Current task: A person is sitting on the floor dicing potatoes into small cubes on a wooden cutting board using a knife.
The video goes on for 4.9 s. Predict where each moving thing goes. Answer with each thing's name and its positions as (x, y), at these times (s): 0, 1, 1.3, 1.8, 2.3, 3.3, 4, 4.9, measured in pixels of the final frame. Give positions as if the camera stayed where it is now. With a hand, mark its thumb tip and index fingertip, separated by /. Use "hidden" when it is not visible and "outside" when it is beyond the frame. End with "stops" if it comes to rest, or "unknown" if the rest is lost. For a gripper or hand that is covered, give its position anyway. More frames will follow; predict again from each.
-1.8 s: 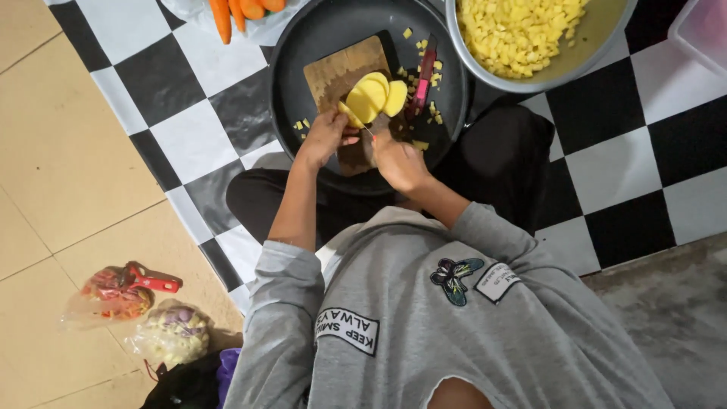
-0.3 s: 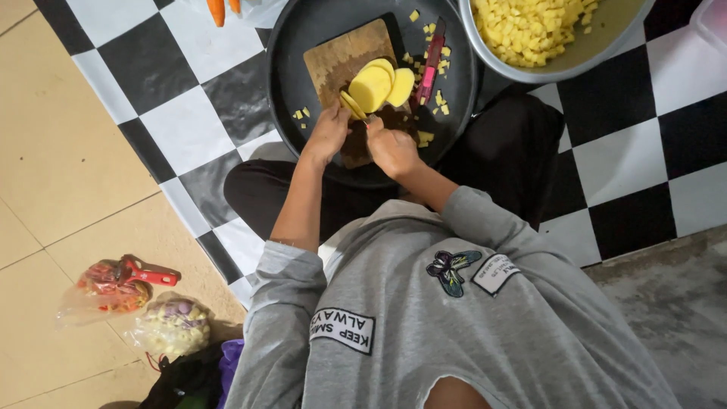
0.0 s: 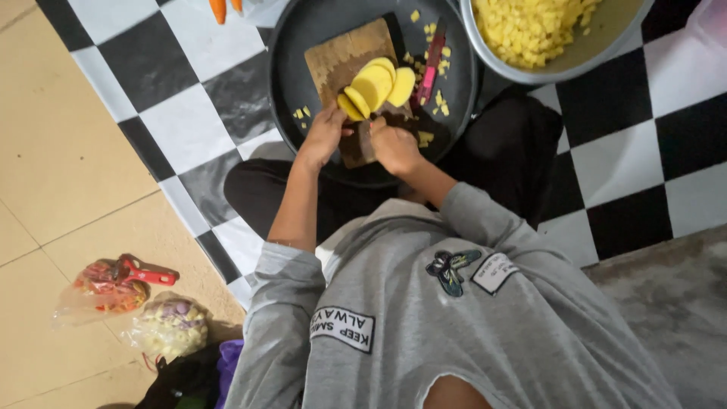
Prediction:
red-handled kitchen knife: (371, 125) (361, 131) (359, 136) (360, 137) (368, 132) (370, 128) (370, 130) (401, 131)
wooden cutting board: (360, 86) (360, 86) (360, 86) (360, 86) (360, 86) (360, 86) (365, 101) (343, 95)
peeled potato end piece: (350, 107) (340, 122) (343, 117) (344, 115) (347, 115) (349, 117) (343, 67) (318, 55)
left hand: (343, 106)/(346, 100) (335, 116)/(333, 112) (336, 115)/(334, 114) (335, 111)/(340, 111) (336, 113)/(340, 110) (339, 111)/(338, 104) (327, 74)/(328, 53) (356, 129)/(351, 129)
right hand: (374, 131)/(382, 130) (364, 141)/(371, 140) (368, 150)/(374, 149) (376, 147)/(381, 147) (381, 143)/(385, 136) (377, 140)/(386, 137) (381, 144)/(389, 143) (403, 148)/(412, 148)

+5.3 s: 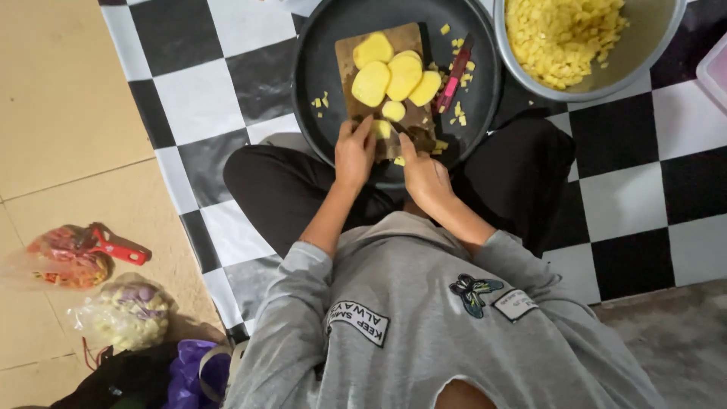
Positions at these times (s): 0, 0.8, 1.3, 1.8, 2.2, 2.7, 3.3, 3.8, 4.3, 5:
red-handled kitchen knife: (398, 133) (393, 137) (396, 144) (395, 145) (395, 147) (412, 144) (403, 127) (408, 153) (394, 130) (404, 161)
left hand: (373, 135)/(369, 119) (373, 131)/(370, 127) (370, 133)/(370, 130) (370, 133)/(371, 131) (365, 129)/(368, 130) (378, 123)/(374, 130) (392, 138)/(383, 126) (384, 137)/(381, 127) (380, 135)/(381, 129) (377, 132)/(373, 135)
right hand: (406, 165)/(406, 141) (412, 172)/(400, 145) (416, 178)/(404, 150) (415, 179)/(402, 150) (412, 184)/(401, 152) (427, 181)/(419, 154) (412, 164)/(409, 133) (425, 186)/(416, 157) (407, 172)/(401, 141) (419, 197)/(409, 171)

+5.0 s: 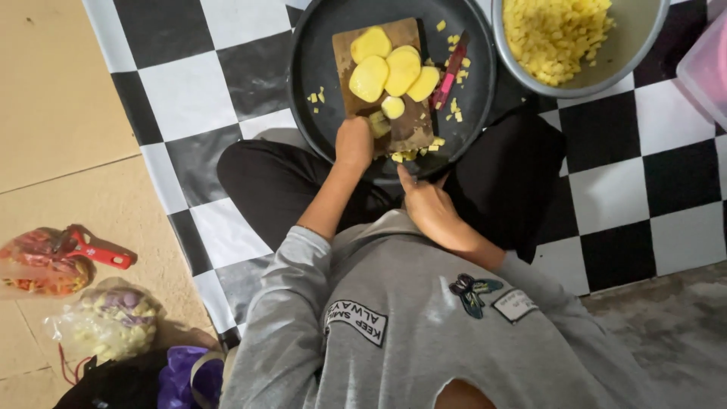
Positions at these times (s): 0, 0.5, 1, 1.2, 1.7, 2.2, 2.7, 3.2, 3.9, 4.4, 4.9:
red-handled kitchen knife: (396, 159) (387, 155) (385, 155) (410, 133) (402, 137) (380, 124) (390, 147) (381, 134) (398, 132) (376, 125) (386, 133)
small round potato slice: (392, 107) (390, 103) (387, 99) (386, 98) (356, 123) (364, 122) (366, 116) (368, 110) (365, 117) stops
left hand: (369, 130)/(365, 133) (386, 107)/(384, 113) (381, 109)/(382, 110) (378, 111)/(375, 113) (347, 123)/(349, 126) (363, 133)/(363, 118) (364, 127)/(363, 122) (362, 122)/(363, 122) (363, 130)/(363, 121) stops
right hand: (411, 195)/(401, 169) (395, 180)/(387, 158) (395, 182)/(386, 158) (419, 170)/(414, 142) (411, 167)/(406, 138) (395, 157)/(388, 124) (404, 181)/(397, 149) (395, 172)/(390, 139) (411, 166)/(406, 139) (392, 160)/(384, 128) (402, 172)/(394, 140)

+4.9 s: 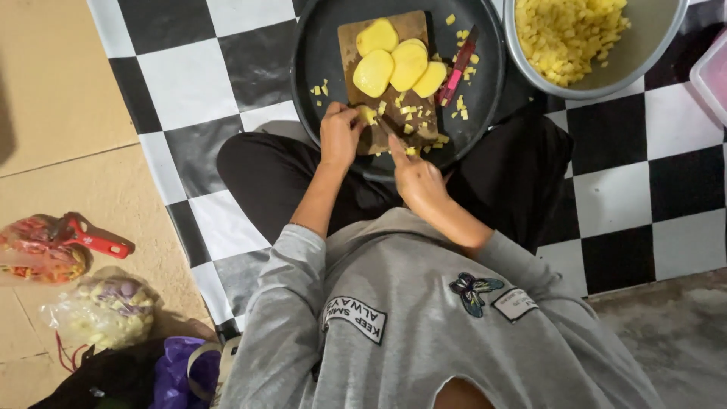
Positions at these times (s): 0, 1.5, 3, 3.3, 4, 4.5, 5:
red-handled kitchen knife: (387, 131) (416, 134) (404, 148) (395, 151) (416, 139) (395, 126) (396, 121)
peeled potato end piece: (377, 36) (377, 36) (349, 37) (369, 109) stops
large potato slice: (373, 73) (372, 74) (366, 113) stops
small round potato slice: (366, 115) (389, 126) (389, 126) (389, 126) hidden hidden hidden
left hand: (367, 125)/(362, 117) (380, 95)/(360, 68) (353, 54)/(340, 58) (368, 111)/(353, 96) (375, 136)/(354, 88) (375, 130)/(349, 86) (376, 136)/(355, 87)
right hand: (403, 171)/(395, 138) (426, 170)/(420, 139) (415, 176)/(412, 149) (410, 179)/(401, 155) (419, 174)/(414, 144) (406, 160)/(402, 128) (405, 155)/(401, 125)

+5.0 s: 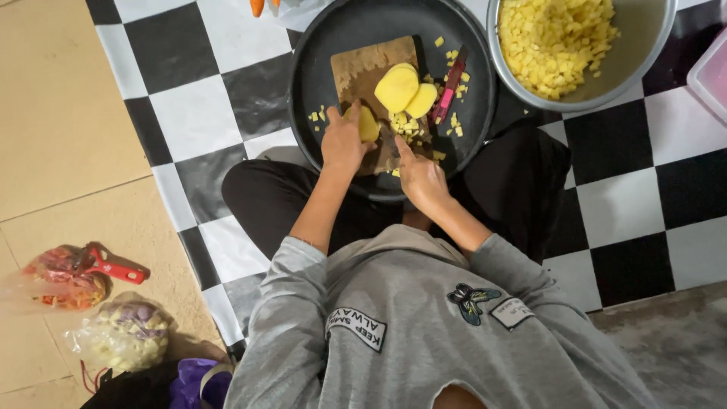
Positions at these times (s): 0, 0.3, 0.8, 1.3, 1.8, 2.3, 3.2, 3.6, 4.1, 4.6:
red-handled kitchen knife: (394, 134) (402, 136) (377, 121) (384, 132) (372, 121) (387, 147) (376, 134) (372, 118) (378, 143) (366, 123)
left hand: (376, 149)/(353, 104) (374, 148)/(351, 104) (376, 150)/(351, 106) (373, 148)/(352, 102) (372, 151)/(350, 105) (370, 144)/(351, 104) (360, 137)/(350, 101) (368, 143)/(350, 102) (363, 138)/(352, 104) (353, 124)/(353, 121)
right hand: (404, 167)/(400, 137) (409, 168)/(406, 138) (392, 161)/(383, 125) (401, 170)/(392, 139) (389, 157)/(380, 122) (403, 188)/(395, 156) (393, 172)/(386, 138) (389, 158)/(382, 123) (394, 175)/(385, 145) (383, 160)/(375, 127)

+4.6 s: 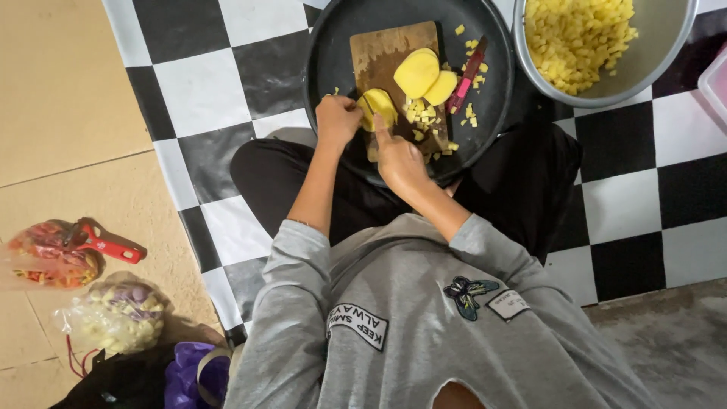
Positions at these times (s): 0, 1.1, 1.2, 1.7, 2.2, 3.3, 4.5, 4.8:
red-handled kitchen knife: (373, 112) (393, 138) (383, 126) (369, 120) (384, 122) (421, 143) (436, 148) (434, 148)
peeled potato end piece: (377, 109) (377, 108) (377, 107) (378, 107) (394, 110) (383, 109) (403, 117) (394, 121)
large potato slice: (378, 112) (378, 112) (379, 111) (379, 110) (395, 114) (384, 112) (404, 120) (392, 125)
left hand: (357, 113)/(357, 110) (361, 110)/(355, 107) (361, 112)/(355, 109) (355, 114)/(360, 111) (375, 122)/(377, 117) (405, 110)/(358, 103) (414, 126)/(395, 87) (368, 121)/(363, 90)
right hand: (388, 152)/(382, 117) (406, 178)/(399, 145) (399, 169)/(392, 134) (380, 151)/(374, 117) (392, 155)/(389, 123) (431, 184)/(428, 149) (443, 185)/(443, 152) (441, 183)/(440, 151)

